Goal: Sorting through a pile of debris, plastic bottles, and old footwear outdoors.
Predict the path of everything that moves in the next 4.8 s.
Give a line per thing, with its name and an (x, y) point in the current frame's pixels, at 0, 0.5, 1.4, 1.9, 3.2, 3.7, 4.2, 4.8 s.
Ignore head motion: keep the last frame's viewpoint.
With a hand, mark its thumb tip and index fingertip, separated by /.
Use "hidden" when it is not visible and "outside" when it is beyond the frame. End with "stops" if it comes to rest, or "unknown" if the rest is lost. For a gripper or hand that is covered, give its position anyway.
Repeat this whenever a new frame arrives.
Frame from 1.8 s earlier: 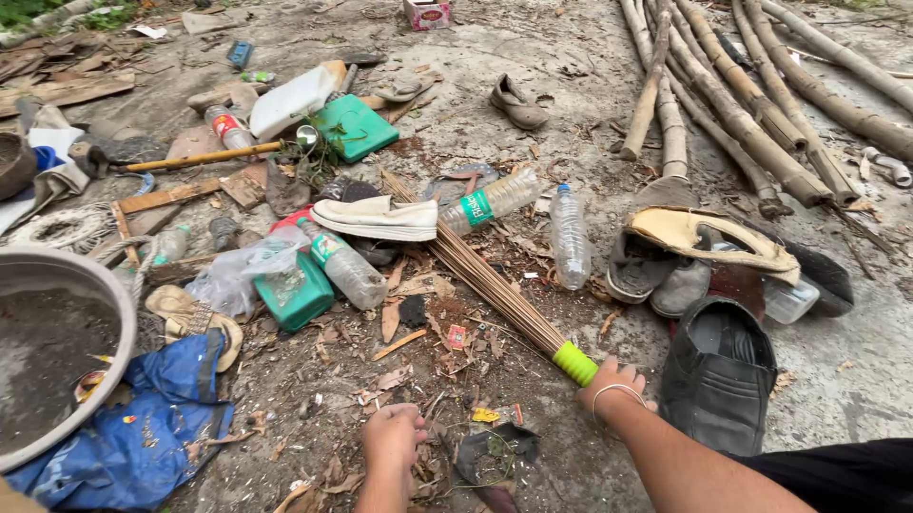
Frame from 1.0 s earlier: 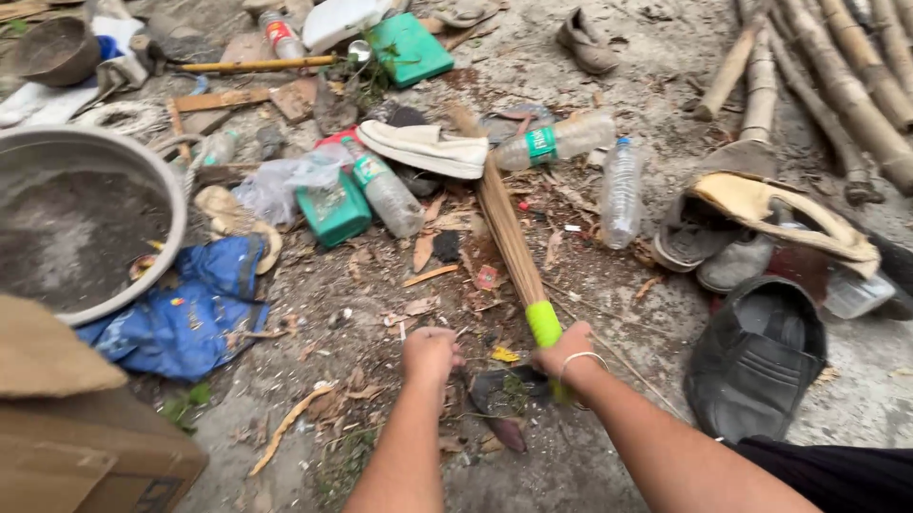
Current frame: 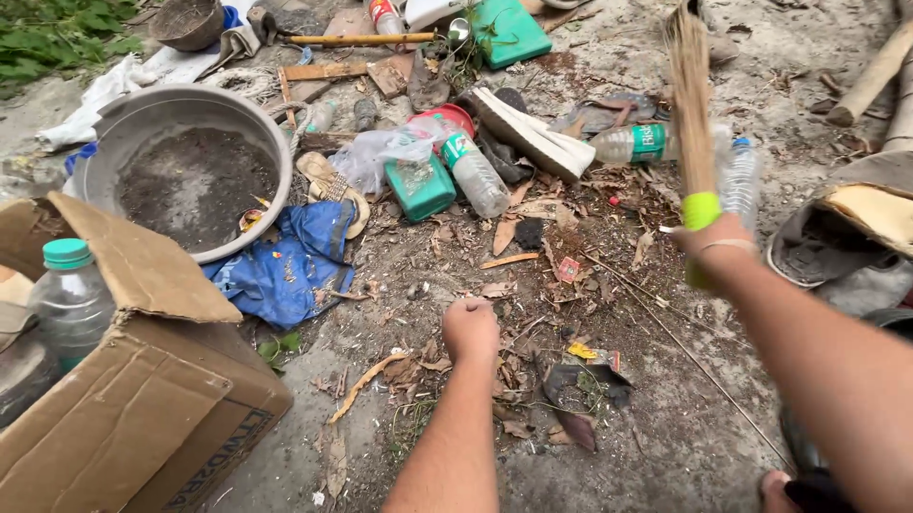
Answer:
stick broom with green handle: (695, 150) (734, 141) (731, 193) (646, 191) (666, 178) (627, 177) (602, 231) (626, 209)
white loafer: (531, 134) (531, 134) (531, 134) (531, 134) (531, 134) (531, 134) (444, 184) (408, 273)
dirty clear bottle with green label: (649, 143) (649, 143) (639, 152) (582, 175) (542, 167) (542, 167) (518, 231) (513, 334)
clear Bisleri bottle with green label: (472, 171) (472, 171) (472, 171) (472, 171) (472, 171) (472, 171) (387, 191) (321, 280)
small green plastic container: (419, 185) (419, 185) (419, 185) (419, 185) (419, 185) (419, 185) (349, 195) (335, 189)
translucent plastic bag: (382, 151) (382, 151) (382, 151) (382, 151) (382, 151) (382, 151) (344, 155) (331, 153)
red plastic lid: (445, 118) (445, 118) (445, 118) (445, 118) (445, 118) (445, 118) (404, 133) (394, 173)
dark shoe sole: (506, 128) (506, 128) (506, 128) (506, 128) (506, 128) (506, 128) (469, 146) (445, 231)
dark brown bottle: hidden hidden hidden hidden hidden hidden (425, 96) (435, 75)
left hand: (482, 309)/(490, 310) (481, 295)/(485, 296) (496, 280)/(499, 279) (469, 247)/(474, 251) (448, 254)/(452, 259) (433, 257)/(440, 259) (403, 260)/(405, 262) (401, 295)/(375, 282)
right hand: (669, 235)/(715, 230) (761, 186)/(789, 171) (761, 283)/(787, 234) (771, 273)/(735, 213) (710, 266)/(731, 243) (645, 241)/(660, 205) (689, 287)/(658, 237) (753, 271)/(729, 221)

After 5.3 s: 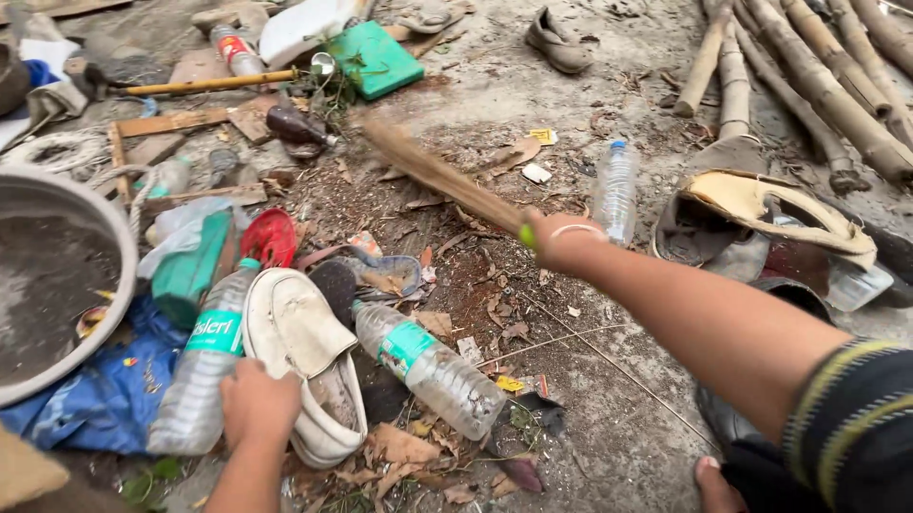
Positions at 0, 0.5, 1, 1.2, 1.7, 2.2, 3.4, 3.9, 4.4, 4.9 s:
stick broom with green handle: (478, 197) (422, 229) (438, 305) (459, 344) (532, 212) (567, 287) (670, 351) stops
white loafer: (304, 356) (323, 348) (321, 372) (315, 414) (338, 455) (347, 461) outside stops
dirty clear bottle with green label: (425, 366) (425, 366) (425, 366) (425, 366) (425, 366) (425, 366) (360, 376) (438, 400) (448, 391) (468, 394)
small green plastic container: (193, 268) (193, 268) (193, 268) (177, 285) (197, 323) stops
translucent plastic bag: (178, 228) (178, 228) (178, 228) (151, 251) (174, 279) stops
red plastic lid: (268, 238) (268, 238) (276, 241) (245, 270) (294, 321) stops
dark brown bottle: (298, 125) (308, 123) (289, 175) stops
green bottle cap: (358, 306) (358, 306) (358, 306) hidden hidden hidden (191, 389) (303, 423) (316, 439) (337, 422)
left hand: (290, 379)/(255, 369) (283, 384)/(242, 380) (276, 398)/(227, 393) (286, 414)/(239, 412) (337, 440)/(292, 446) (359, 443)/(304, 443) (319, 394)/(361, 374) (331, 447)/(341, 427) (343, 449)/(348, 449) (360, 440)/(365, 424)
right hand: (536, 248)/(534, 230) (505, 277)/(479, 246) (560, 332)/(508, 295) (598, 362)/(531, 320) (646, 299)/(616, 236) (567, 388)/(564, 356) (468, 454)/(461, 395) (567, 471)/(541, 392) (586, 394)/(570, 373) (581, 384)/(579, 383)

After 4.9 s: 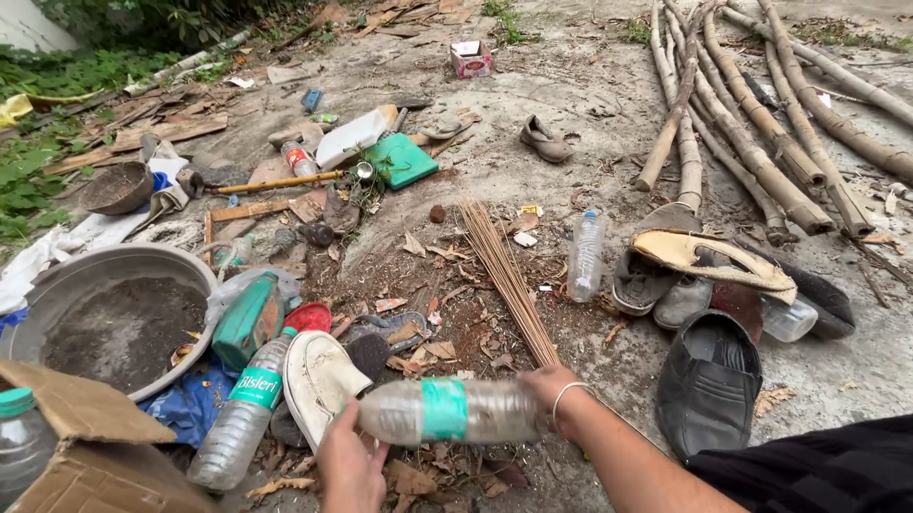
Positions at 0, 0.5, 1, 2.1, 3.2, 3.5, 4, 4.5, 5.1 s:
dirty clear bottle with green label: (454, 410) (458, 404) (455, 407) (455, 427) (455, 414) (464, 416) (455, 427) (477, 421) (505, 391)
green bottle cap: (342, 421) (359, 408) (361, 417) (367, 416) (371, 403) (382, 402) (389, 397) (434, 401) hidden
left hand: (348, 403)/(355, 399) (367, 404)/(369, 390) (374, 400)/(375, 398) (381, 402)/(383, 405) (386, 387)/(392, 393) (398, 383)/(404, 391) (417, 380)/(398, 408) (443, 414)/(442, 386) (426, 371)/(426, 411)
right hand: (518, 375)/(524, 381) (497, 407)/(518, 373) (462, 431)/(465, 382) (465, 425)/(469, 408) (474, 415)/(476, 400) (482, 401)/(486, 395) (441, 460)/(440, 393) (483, 458)/(472, 388) (483, 417)/(481, 362)

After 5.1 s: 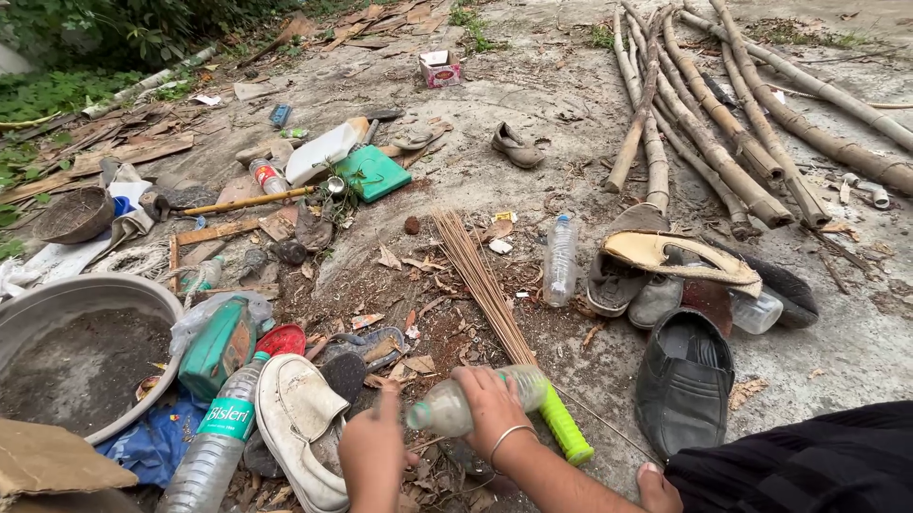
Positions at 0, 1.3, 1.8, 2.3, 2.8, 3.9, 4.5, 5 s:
dirty clear bottle with green label: (482, 400) (457, 388) (457, 392) (460, 397) (444, 423) (473, 425) (463, 403) (438, 412)
left hand: (396, 388)/(399, 429) (406, 397)/(416, 420) (405, 398)/(414, 422) (402, 395)/(410, 415) (387, 384)/(392, 393) (385, 405)/(379, 409) (366, 386)/(374, 386) (336, 402)/(340, 416)
right hand: (459, 430)/(454, 374) (454, 432)/(467, 364) (456, 435)/(469, 366) (456, 436)/(468, 368) (435, 394)/(441, 375) (448, 458)/(430, 388) (435, 440)/(416, 369) (409, 447)/(385, 385)

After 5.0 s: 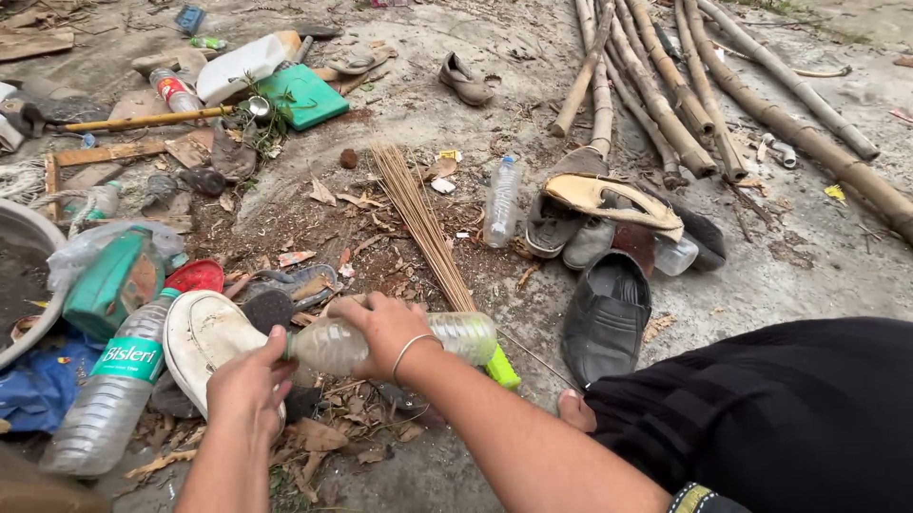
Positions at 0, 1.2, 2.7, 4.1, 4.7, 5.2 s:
dirty clear bottle with green label: (388, 343) (371, 341) outside outside outside outside
green bottle cap: hidden (349, 311) outside hidden outside outside
left hand: (279, 331)/(284, 347) (364, 313)/(348, 302) outside outside outside outside
right hand: (356, 375)/(332, 314) (365, 370)/(375, 307) (54, 485)/(73, 457) outside outside outside/(4, 481)

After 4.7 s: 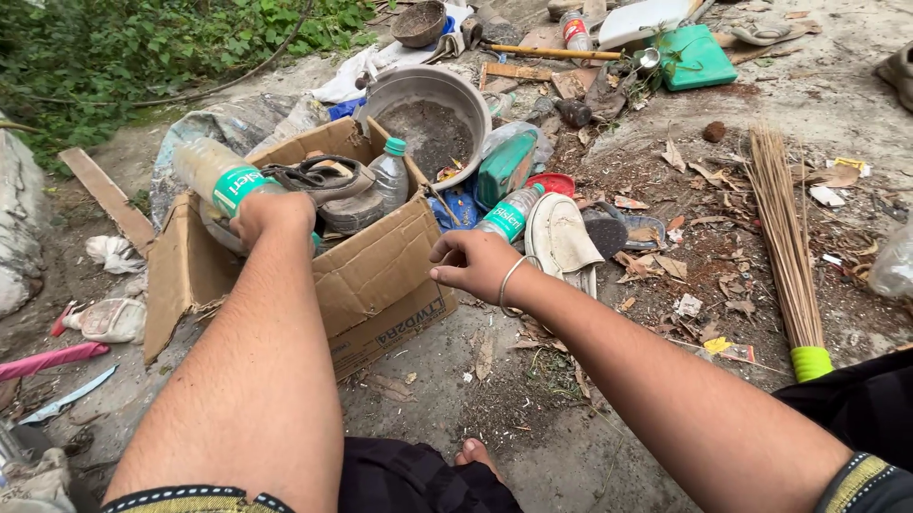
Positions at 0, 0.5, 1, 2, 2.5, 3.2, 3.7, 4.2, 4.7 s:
white loafer: (562, 245) (562, 245) (562, 245) (573, 255) (659, 239) (667, 295) (703, 284) (662, 299) (650, 286)
dirty clear bottle with green label: (231, 185) (271, 201) (271, 201) hidden hidden hidden hidden hidden hidden
green bottle cap: (312, 242) (292, 247) (270, 252) hidden hidden hidden hidden hidden hidden
left hand: (306, 205)/(259, 213) (341, 132)/(351, 145) (497, 160)/(494, 172) (595, 333)/(587, 322) (629, 224)/(640, 227) (680, 304)/(661, 303) (712, 378)/(690, 361) (643, 251)/(600, 279) (634, 253)/(575, 282)
right hand: (433, 275)/(437, 261) (448, 270)/(453, 257) (582, 262)/(589, 251) (680, 340)/(687, 342) (764, 274)/(721, 292) (772, 275)/(725, 300) (718, 321)/(736, 303) (705, 307)/(711, 294) (709, 308)/(725, 304)

